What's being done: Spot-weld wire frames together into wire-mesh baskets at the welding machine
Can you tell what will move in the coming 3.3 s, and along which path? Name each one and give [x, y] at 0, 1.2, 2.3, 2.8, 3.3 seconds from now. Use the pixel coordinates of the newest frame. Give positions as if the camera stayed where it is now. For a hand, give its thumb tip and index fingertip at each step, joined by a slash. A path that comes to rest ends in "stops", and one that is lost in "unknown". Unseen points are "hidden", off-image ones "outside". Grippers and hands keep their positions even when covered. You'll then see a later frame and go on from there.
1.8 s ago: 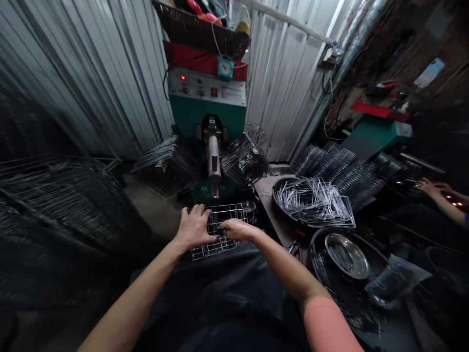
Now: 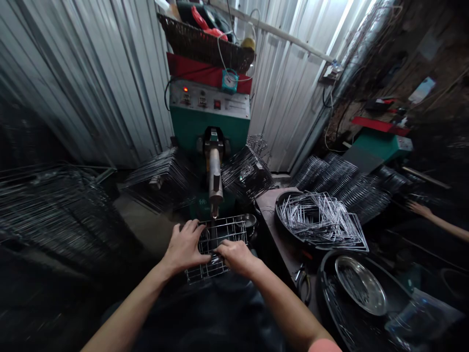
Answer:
wire-mesh basket: [215, 247] [213, 240] [214, 225] [209, 228] [211, 247]
left hand: [208, 253]/[207, 228] [208, 236]/[204, 216] [203, 222]/[194, 196] [195, 229]/[179, 210] [193, 252]/[179, 233]
right hand: [222, 257]/[214, 252] [220, 239]/[213, 236] [247, 227]/[244, 223] [266, 259]/[265, 256] [264, 277]/[261, 274]

